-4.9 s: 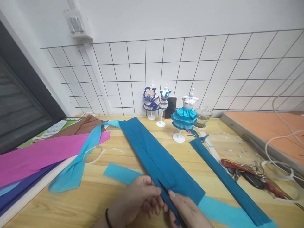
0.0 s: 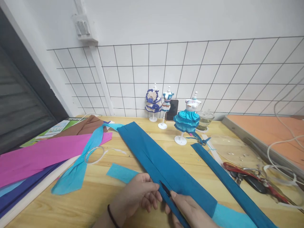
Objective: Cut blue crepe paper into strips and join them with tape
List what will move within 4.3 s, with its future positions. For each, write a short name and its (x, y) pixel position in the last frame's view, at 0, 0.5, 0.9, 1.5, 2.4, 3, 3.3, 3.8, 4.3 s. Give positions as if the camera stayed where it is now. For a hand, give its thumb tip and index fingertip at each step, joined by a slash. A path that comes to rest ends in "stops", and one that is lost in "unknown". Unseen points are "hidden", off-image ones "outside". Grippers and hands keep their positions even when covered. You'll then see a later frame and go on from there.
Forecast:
wide teal-blue crepe paper sheet: (161, 169) (161, 169) (161, 169) (162, 169) (161, 170) (161, 169) (162, 170) (165, 174) (165, 173)
black and yellow scissors: (171, 195) (166, 189) (164, 187) (164, 186) (161, 184) (161, 183) (161, 184) (169, 194) (162, 186)
left hand: (162, 185)/(156, 188) (162, 185)/(157, 190) (162, 185)/(157, 189) (160, 181)/(155, 187) (156, 178)/(150, 183) (156, 178)/(151, 182) (155, 175)/(150, 180) (158, 183)/(151, 185) (156, 182)/(152, 185)
right hand: (170, 187)/(167, 211) (163, 182)/(163, 209) (162, 180)/(168, 208) (162, 183)/(164, 206) (158, 177)/(158, 201) (158, 179)/(159, 200) (159, 179)/(161, 203) (167, 185)/(167, 213) (161, 178)/(160, 205)

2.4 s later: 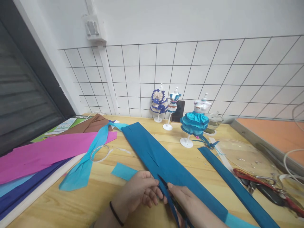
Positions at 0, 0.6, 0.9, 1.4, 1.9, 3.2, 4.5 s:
wide teal-blue crepe paper sheet: (168, 172) (168, 172) (168, 173) (172, 177) stops
black and yellow scissors: (168, 187) (167, 187) (167, 187) (176, 199) (169, 189) (169, 189) (171, 192)
right hand: (164, 179)/(164, 205) (165, 182)/(165, 204) (166, 183)/(167, 207) (175, 189)/(174, 219) (168, 181)/(166, 209) (168, 183)/(167, 208) (169, 186)/(168, 213)

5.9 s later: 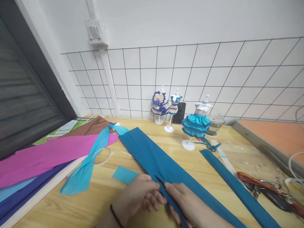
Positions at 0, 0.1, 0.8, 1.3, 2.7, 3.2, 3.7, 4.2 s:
black and yellow scissors: (163, 184) (164, 184) (169, 190) (162, 184) (161, 180) stops
left hand: (163, 186)/(160, 194) (164, 185)/(160, 193) (158, 178)/(155, 185) (158, 180)/(156, 186) (159, 181)/(154, 185) (159, 182)/(153, 184) (159, 182)/(155, 186) (156, 176)/(150, 180)
right hand: (163, 182)/(164, 206) (163, 182)/(164, 205) (170, 187)/(168, 212) (163, 181)/(161, 204) (161, 178)/(159, 199) stops

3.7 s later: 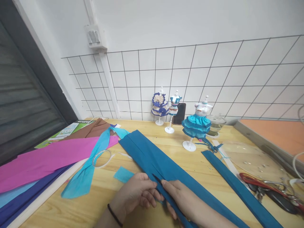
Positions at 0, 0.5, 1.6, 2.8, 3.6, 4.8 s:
wide teal-blue crepe paper sheet: (176, 176) (176, 176) (172, 172) (171, 171) (171, 169) (168, 167)
black and yellow scissors: (161, 181) (162, 183) (156, 177) (155, 175) (153, 175) (152, 173)
left hand: (160, 184)/(156, 189) (157, 178)/(151, 182) (156, 179)/(152, 182) (152, 173)/(145, 178) (151, 174)/(145, 177) (145, 167)/(144, 173)
right hand: (161, 180)/(159, 202) (162, 180)/(161, 201) (158, 176)/(157, 196) (156, 173)/(153, 192) (154, 172)/(153, 191) (153, 170)/(152, 188)

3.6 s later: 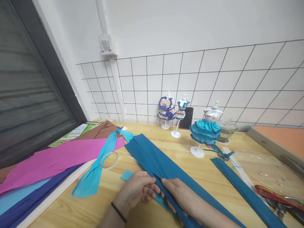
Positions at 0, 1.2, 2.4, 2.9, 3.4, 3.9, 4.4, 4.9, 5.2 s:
wide teal-blue crepe paper sheet: (179, 175) (176, 173) (175, 171) (175, 170) (173, 169) stops
black and yellow scissors: (161, 181) (159, 178) (156, 174) (156, 173) (154, 172) (154, 171) stops
left hand: (159, 179)/(153, 182) (152, 171)/(151, 177) (154, 175)/(151, 179) (151, 168)/(152, 176) (151, 172)/(151, 176) (151, 172)/(150, 176) (152, 172)/(149, 176) (153, 172)/(150, 177) (150, 168)/(148, 174)
right hand: (161, 177)/(161, 197) (161, 175)/(159, 193) (157, 172)/(157, 191) (157, 173)/(157, 189) (155, 170)/(156, 188) (155, 169)/(154, 186) (154, 167)/(156, 186) stops

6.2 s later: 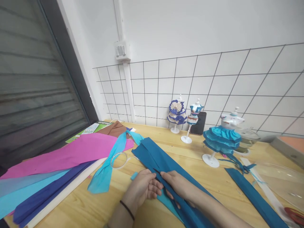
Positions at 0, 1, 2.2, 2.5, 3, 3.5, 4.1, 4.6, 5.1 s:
wide teal-blue crepe paper sheet: (181, 173) (180, 172) (205, 205) (207, 210) (208, 202) (207, 196) (204, 200) (198, 194) (200, 196)
black and yellow scissors: (160, 174) (159, 172) (242, 203) outside (178, 209) (190, 211) (193, 215) (193, 213) (188, 213)
left hand: (157, 173)/(156, 177) (153, 169)/(154, 174) (170, 183)/(165, 188) (179, 194)/(172, 198) (171, 186)/(173, 199) (171, 181)/(163, 185) (174, 190)/(166, 185) (171, 189)/(165, 184) (172, 192)/(166, 185)
right hand: (160, 171)/(161, 188) (159, 170)/(163, 187) (242, 215)/(236, 203) outside (196, 225)/(185, 214) (190, 214)/(187, 216) (192, 204)/(194, 226) (193, 204)/(189, 222) (185, 200)/(182, 220)

